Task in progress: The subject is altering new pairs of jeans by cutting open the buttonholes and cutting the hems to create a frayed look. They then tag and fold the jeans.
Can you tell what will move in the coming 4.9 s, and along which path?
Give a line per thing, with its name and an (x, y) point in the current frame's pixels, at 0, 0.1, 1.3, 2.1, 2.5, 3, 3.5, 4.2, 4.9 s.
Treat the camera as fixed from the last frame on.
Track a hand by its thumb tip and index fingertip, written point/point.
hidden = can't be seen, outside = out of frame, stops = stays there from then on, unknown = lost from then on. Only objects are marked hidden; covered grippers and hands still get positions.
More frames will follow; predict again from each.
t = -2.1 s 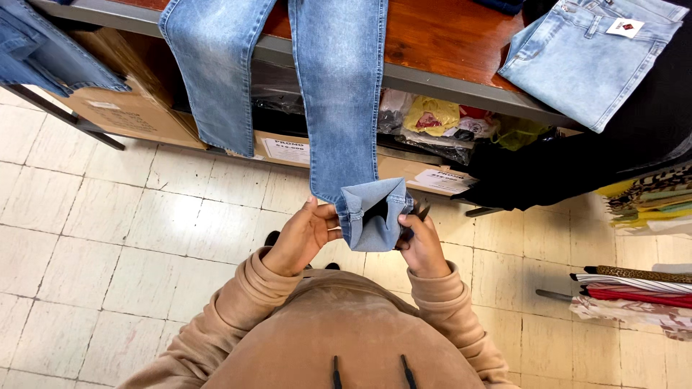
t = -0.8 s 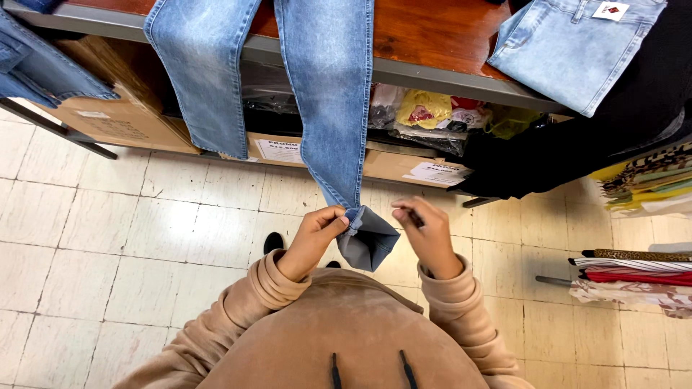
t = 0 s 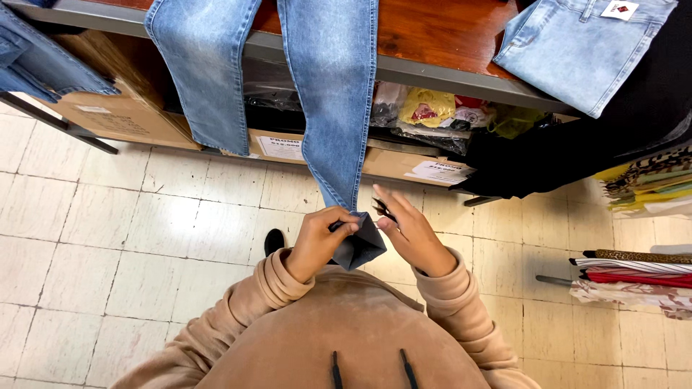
faded blue jeans: (330, 76) (329, 77) (332, 75) (332, 28) (331, 33) (333, 58) (331, 60) (323, 21) (298, 2)
blue thread snips: (385, 212) (377, 217) (393, 233) (388, 224) (415, 208) (416, 211) (413, 212) (377, 188) (428, 18)
left hand: (357, 223)/(357, 220) (352, 219)/(350, 219) (308, 196)/(311, 201) (338, 220)/(333, 216) (313, 214)/(318, 210) (320, 197)/(317, 205) (331, 212)/(321, 215) (302, 200)/(304, 198) outside
right hand: (374, 219)/(372, 191) (376, 219)/(366, 203) (381, 256)/(377, 240) (365, 225)/(374, 223) (392, 206)/(394, 204) (403, 200)/(400, 211) (383, 215)/(386, 202) (365, 198)/(363, 192) (421, 28)/outside

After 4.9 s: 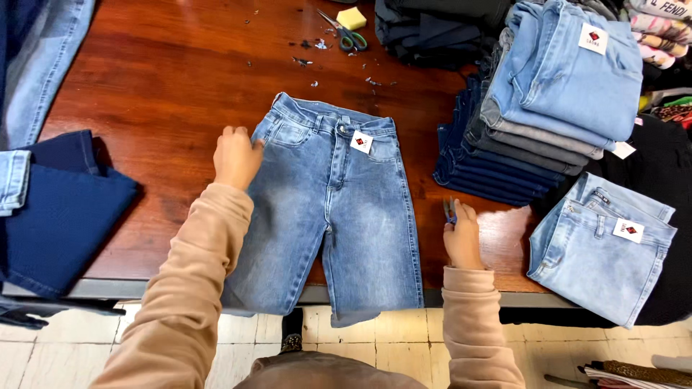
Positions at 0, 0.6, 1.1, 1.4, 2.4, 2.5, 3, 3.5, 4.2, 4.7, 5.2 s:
faded blue jeans: (330, 211) (392, 262) outside outside outside outside outside outside outside outside outside
left hand: (260, 147)/(248, 140) (399, 333)/(410, 303) outside outside outside outside outside outside (352, 377)/outside outside/(381, 372) outside
right hand: (448, 225)/(457, 199) (421, 272)/(411, 245) outside/(488, 380) outside outside outside outside outside outside/(553, 388) (615, 388)/(570, 350) outside

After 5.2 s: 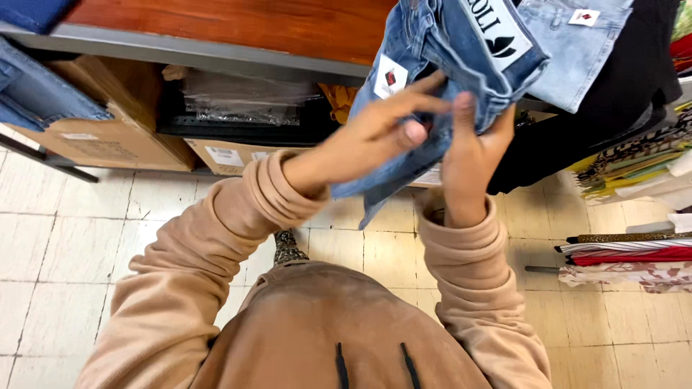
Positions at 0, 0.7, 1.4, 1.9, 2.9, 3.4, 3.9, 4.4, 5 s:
faded blue jeans: (443, 81) (421, 150) (390, 137) (361, 128) (269, 32) (271, 23) (284, 47) (275, 17) (277, 19)
left hand: (415, 123)/(438, 80) (405, 134)/(401, 100) (364, 135)/(368, 85) (329, 140)/(324, 78) outside outside (282, 21)/(282, 23) outside outside
right hand: (463, 95)/(488, 71) (477, 125)/(507, 94) (445, 113)/(460, 101) (396, 109)/(404, 108) outside outside outside outside outside

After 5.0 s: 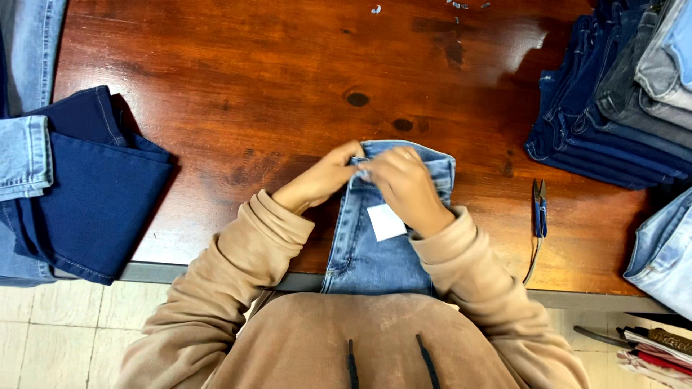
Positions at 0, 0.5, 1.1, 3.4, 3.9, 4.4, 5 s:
faded blue jeans: (378, 243) (389, 246) (426, 381) (345, 177) (367, 209) (379, 212) (375, 204)
left hand: (367, 166)/(363, 165) (381, 193)/(380, 126) outside/(335, 356) unknown
right hand: (371, 173)/(364, 167) (425, 192)/(451, 160) (447, 349)/(465, 339) (594, 264)/(553, 247) (502, 290)/(532, 259) (501, 288)/(532, 258) (512, 289)/(507, 274)

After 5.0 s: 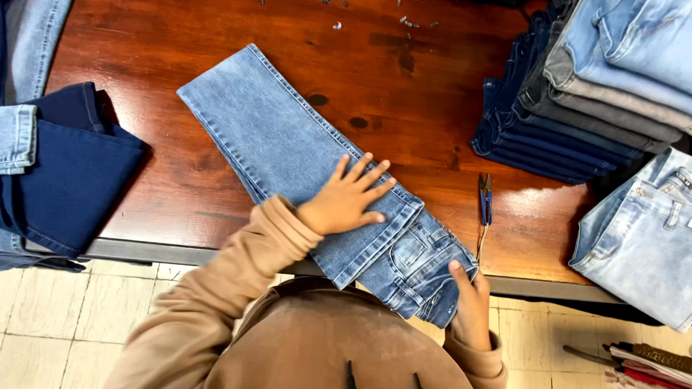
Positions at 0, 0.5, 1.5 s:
faded blue jeans: (324, 184) (343, 229) (328, 137)
left hand: (385, 220)/(395, 180) (363, 244)/(391, 229) (312, 169)/(282, 132)
right hand: (452, 263)/(450, 252) (453, 292)/(451, 261) (357, 151)/(368, 119)

